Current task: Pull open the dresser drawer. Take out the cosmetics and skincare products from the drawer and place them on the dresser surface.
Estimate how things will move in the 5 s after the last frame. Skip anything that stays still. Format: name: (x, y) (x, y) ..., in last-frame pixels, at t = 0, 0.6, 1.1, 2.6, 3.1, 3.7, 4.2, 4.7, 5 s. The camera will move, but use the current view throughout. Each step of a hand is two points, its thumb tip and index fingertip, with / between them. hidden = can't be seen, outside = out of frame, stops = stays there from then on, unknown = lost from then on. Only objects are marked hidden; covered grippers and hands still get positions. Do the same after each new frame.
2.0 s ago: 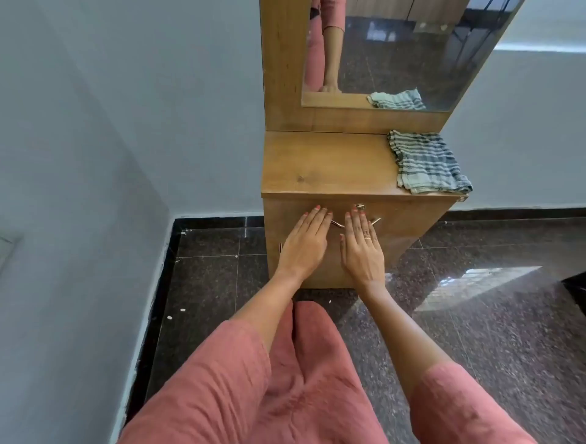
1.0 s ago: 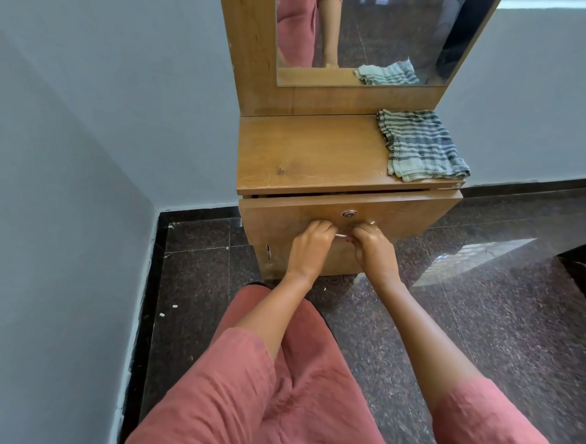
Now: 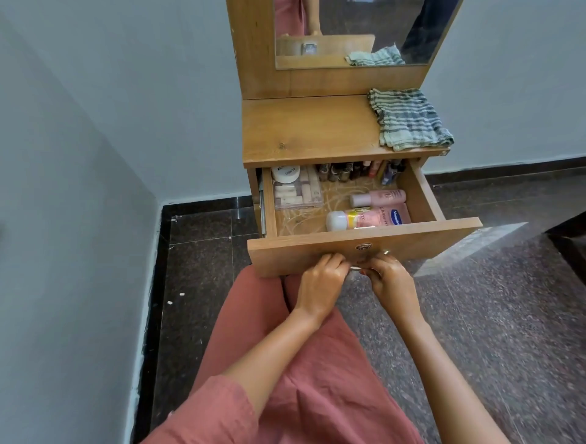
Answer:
wooden dresser drawer: (350, 220) (355, 232) (357, 240) stops
pink Vaseline lotion tube: (368, 219) (368, 219) (368, 219) (387, 258) (387, 258) (385, 243) (366, 174) (327, 97) (324, 99)
pink bottle with white cap: (378, 199) (378, 199) (378, 199) (389, 232) (389, 229) (393, 213) (387, 140) (368, 72) (355, 62)
left hand: (342, 269)/(345, 274) (349, 295)/(351, 301) (355, 310)/(356, 315) (352, 272)/(349, 249) (354, 273)/(350, 250) (352, 256)/(349, 233) (330, 188)/(326, 163) (298, 107)/(285, 90) (296, 100)/(283, 86)
right hand: (367, 274)/(362, 269) (371, 303)/(366, 295) (374, 315)/(370, 308) (393, 237)/(379, 217) (394, 236)/(378, 213) (392, 226)/(385, 201) (388, 156)/(378, 128) (372, 86)/(372, 79) (362, 78)/(353, 55)

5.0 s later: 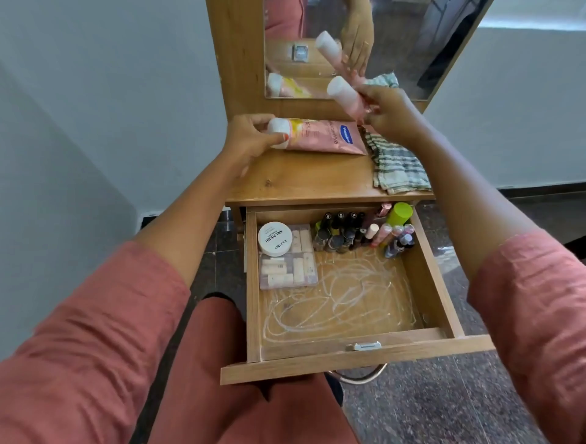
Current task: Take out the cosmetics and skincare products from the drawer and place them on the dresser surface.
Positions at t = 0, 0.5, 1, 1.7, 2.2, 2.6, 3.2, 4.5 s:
pink bottle with white cap: (352, 101) (335, 117) (335, 120) (339, 124) stops
rose glitter nail polish: (320, 240) (320, 240) (320, 240) (320, 240) (322, 239) (323, 238) (320, 235) (282, 148)
silver glitter nail polish: (335, 244) (335, 244) (335, 244) (335, 244) (336, 243) (336, 242) (334, 241) (296, 146)
left hand: (286, 135)/(273, 117) (286, 131)/(273, 116) (286, 134)/(270, 113) (298, 162)/(295, 139) (319, 238)/(326, 220) (323, 242)/(327, 225) (325, 236)/(329, 220) (286, 142)/(285, 126)
right hand: (358, 117)/(350, 91) (344, 130)/(334, 106) (348, 130)/(336, 106) (345, 155)/(343, 133) (338, 231)/(331, 219) (339, 241)/(334, 227) (337, 241)/(332, 221) (302, 144)/(297, 136)

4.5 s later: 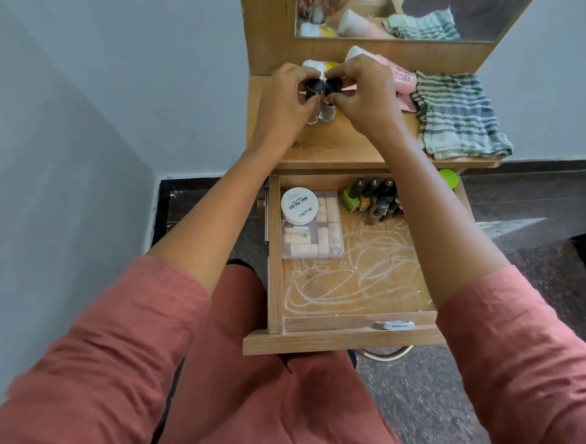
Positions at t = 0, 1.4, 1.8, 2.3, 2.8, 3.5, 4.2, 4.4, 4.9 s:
gold glitter nail polish: (377, 211) (377, 211) (380, 209) (383, 207) (383, 192) (362, 103) (349, 102) stops
dark red nail polish with black cap: (389, 211) (389, 211) (392, 209) (395, 206) (398, 195) (379, 106) (365, 105) stops
left hand: (318, 93)/(319, 73) (363, 177)/(370, 159) (381, 212)/(386, 196) (381, 210)/(384, 200) (388, 188)/(392, 171) (372, 93)/(379, 72) (358, 87)/(368, 64) (360, 86)/(371, 63) (398, 136)/(406, 116)
right hand: (338, 95)/(332, 86) (384, 155)/(380, 139) (408, 211)/(398, 195) (409, 206)/(394, 197) (413, 185)/(402, 172) (397, 88)/(384, 73) (374, 86)/(366, 71) (374, 89)/(369, 72) (414, 126)/(410, 116)

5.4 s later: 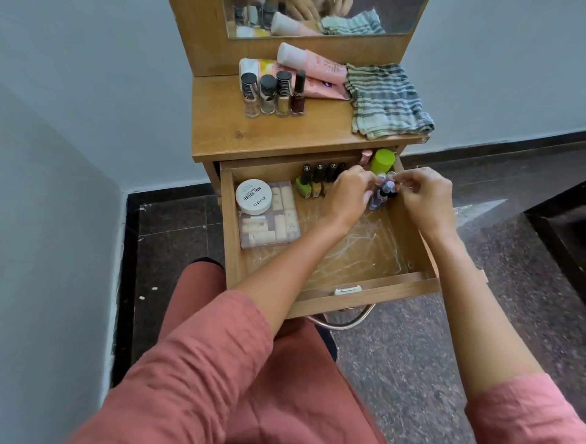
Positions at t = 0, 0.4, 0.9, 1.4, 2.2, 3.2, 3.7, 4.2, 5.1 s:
small purple spray bottle: (382, 194) (386, 191) (387, 190) (387, 185) (323, 90) (314, 89) (317, 80) stops
peach nail polish with black cap: (392, 193) (397, 191) (396, 195) (393, 193) (336, 90) (329, 89) stops
dark nail polish with white cap: (351, 185) (351, 185) (351, 185) (351, 185) (351, 185) (351, 185) (351, 185) (353, 183) (346, 165)
pink lip balm with red base: (362, 184) (362, 184) (362, 184) (362, 184) (362, 184) (362, 184) (362, 184) (364, 184) (357, 166)
left hand: (369, 190)/(375, 182) (381, 195)/(387, 177) (386, 189)/(391, 175) (389, 181)/(388, 177) (330, 64)/(332, 58) (327, 50)/(330, 39) (342, 133)/(348, 122) (356, 174)/(357, 167) (347, 153)/(350, 149)
right hand: (403, 186)/(395, 177) (402, 192)/(394, 180) (403, 192)/(396, 185) (395, 191)/(390, 180) (339, 80)/(336, 67) (347, 78)/(333, 59) (364, 127)/(352, 118) (376, 176)/(369, 168) (366, 156)/(358, 146)

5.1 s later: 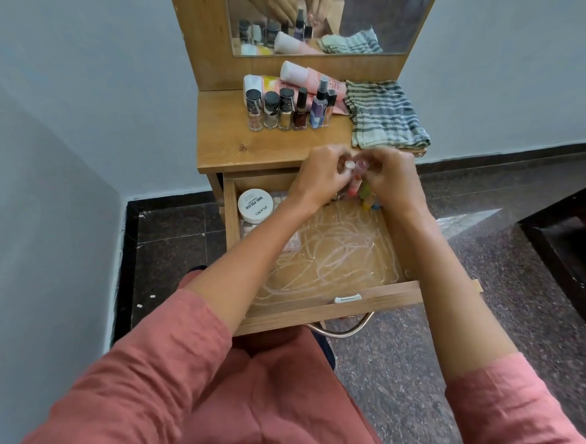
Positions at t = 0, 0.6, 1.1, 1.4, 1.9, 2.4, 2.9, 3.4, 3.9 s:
dark nail polish with white cap: (346, 178) (269, 119) (263, 119) stops
pink lip balm with red base: (357, 179) (285, 125) (277, 118) stops
lip balm with yellow base: (373, 196) (373, 196) (373, 196) (373, 196) (373, 196) (373, 196) (379, 192) (378, 192) (335, 145)
lip balm with blue base: (382, 197) (382, 197) (382, 197) (382, 197) (382, 197) (382, 197) (386, 194) (386, 192) (345, 147)
left hand: (348, 167)/(350, 163) (266, 102)/(270, 92) (261, 101)/(262, 91) (261, 100)/(261, 87) (286, 114)/(291, 103) (351, 180)/(355, 169) (373, 194)/(375, 184) (380, 187)/(376, 181) (336, 126)/(338, 124)
right hand: (366, 170)/(357, 161) (293, 115)/(287, 105) (285, 103)/(276, 96) (285, 105)/(275, 89) (311, 124)/(306, 111) (393, 173)/(383, 165) (393, 195)/(391, 185) (393, 191)/(386, 181) (354, 135)/(348, 119)

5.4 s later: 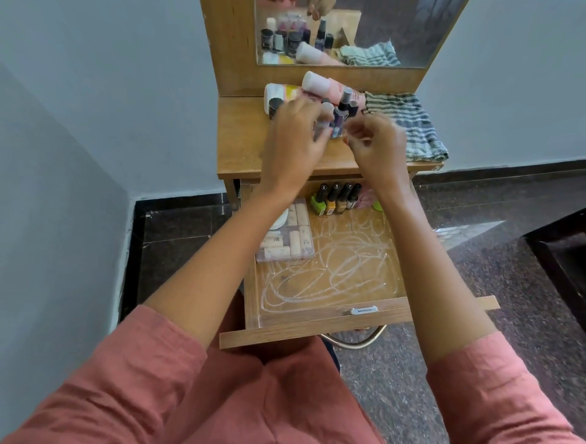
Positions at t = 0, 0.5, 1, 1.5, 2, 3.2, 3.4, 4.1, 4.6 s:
green nail polish with black cap: (320, 200) (323, 196) (323, 203) (344, 157) (339, 135) (335, 130) (335, 130) (335, 130) hidden
yellow nail polish with black cap: (332, 200) (331, 200) (332, 203) (360, 153) (351, 133) (349, 130) (349, 130) (349, 130) hidden
tan nail polish with black cap: (343, 199) (343, 199) (343, 199) (343, 199) (343, 199) (343, 199) (345, 196) (341, 189) (291, 131)
grey nail polish with black cap: (353, 197) (353, 197) (353, 197) (353, 197) (353, 197) (353, 197) (352, 197) (354, 192) (308, 147)
left hand: (328, 122)/(328, 115) (322, 199)/(326, 177) (325, 194)/(329, 184) (351, 133)/(357, 116) (343, 108)/(351, 99) (341, 197)/(348, 180) (346, 191)/(351, 181) (345, 185)/(348, 172) (298, 123)/(301, 110)
right hand: (350, 138)/(343, 125) (343, 196)/(339, 184) (339, 192)/(333, 180) (370, 133)/(367, 116) (362, 119)/(358, 103) (372, 194)/(362, 183) (360, 190)/(355, 185) (364, 184)/(353, 173) (319, 132)/(307, 121)

